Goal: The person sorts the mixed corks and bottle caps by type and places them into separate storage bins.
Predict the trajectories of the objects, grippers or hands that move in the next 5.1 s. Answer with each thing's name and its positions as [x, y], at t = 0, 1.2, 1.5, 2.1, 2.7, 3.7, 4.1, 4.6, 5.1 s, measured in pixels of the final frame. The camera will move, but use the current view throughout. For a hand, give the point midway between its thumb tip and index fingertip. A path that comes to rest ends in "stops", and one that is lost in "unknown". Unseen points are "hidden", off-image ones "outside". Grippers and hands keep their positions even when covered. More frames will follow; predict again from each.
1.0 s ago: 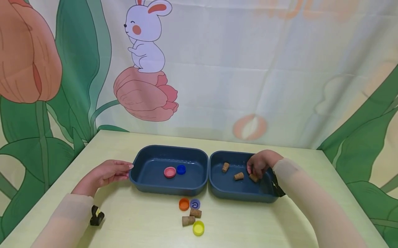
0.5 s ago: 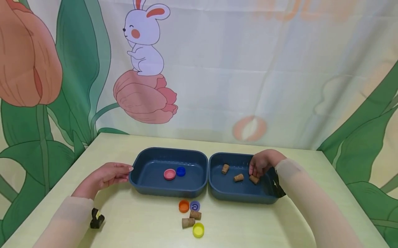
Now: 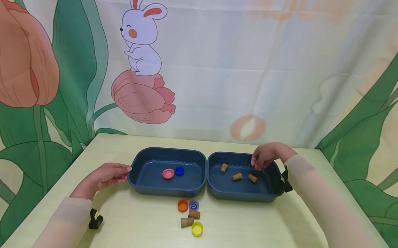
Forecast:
yellow bottle cap: [197, 229] [197, 229] [197, 229] [197, 229] [197, 229] [198, 229] [197, 228] [199, 227] [203, 216]
right hand: [244, 162] [243, 162] [232, 177] [210, 201] [197, 213] [195, 216] [194, 217] [195, 215] [200, 205]

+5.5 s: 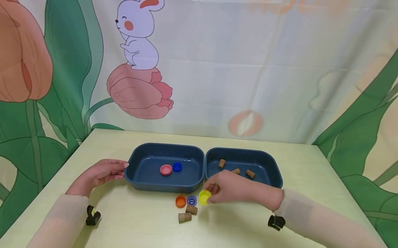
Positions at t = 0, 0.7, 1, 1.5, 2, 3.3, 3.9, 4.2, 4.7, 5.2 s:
yellow bottle cap: [205, 198] [204, 178] [202, 170] [198, 157] [192, 145] [165, 141] [159, 153] [160, 158] [163, 158] [163, 160]
right hand: [201, 189] [201, 173] [200, 166] [195, 153] [189, 142] [165, 138] [159, 148] [160, 153] [162, 154] [163, 155]

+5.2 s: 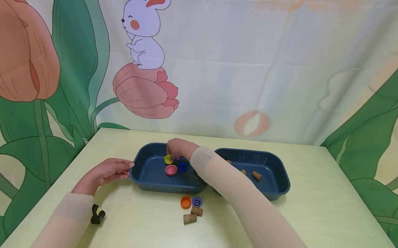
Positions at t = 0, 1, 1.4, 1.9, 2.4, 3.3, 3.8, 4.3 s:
right hand: [168, 155] [170, 156] [170, 155] [172, 148] [177, 135] [195, 135] [206, 156] [209, 171]

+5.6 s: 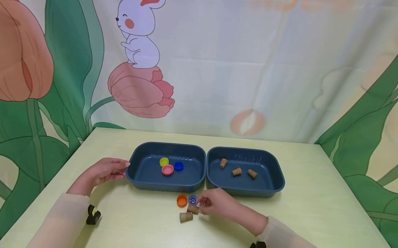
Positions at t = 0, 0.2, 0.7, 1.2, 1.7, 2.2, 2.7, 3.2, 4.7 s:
brown cork: [193, 209] [193, 209] [193, 209] [193, 209] [197, 205] [211, 203] [229, 194] [243, 184] [254, 152]
right hand: [195, 198] [194, 199] [192, 200] [191, 199] [196, 196] [208, 195] [223, 188] [236, 179] [247, 147]

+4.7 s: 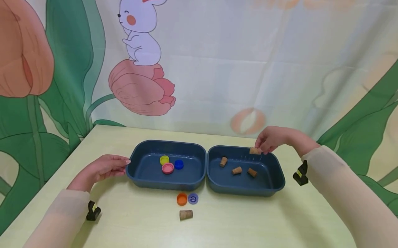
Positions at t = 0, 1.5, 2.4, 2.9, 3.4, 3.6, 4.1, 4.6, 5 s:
brown cork: [255, 151] [253, 162] [252, 164] [253, 167] stops
right hand: [247, 146] [245, 157] [244, 159] [245, 161] [245, 162] [245, 162] [246, 161] [248, 157] [247, 152]

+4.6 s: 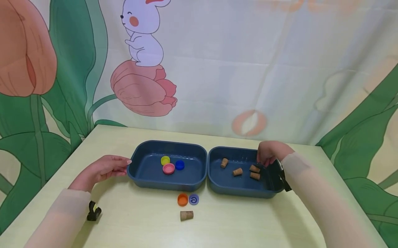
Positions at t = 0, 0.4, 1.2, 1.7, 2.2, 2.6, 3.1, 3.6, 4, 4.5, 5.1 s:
right hand: [248, 158] [248, 154] [251, 157] [243, 168] [223, 182] [205, 191] [195, 192] [191, 190] [191, 191] [191, 192] [193, 194]

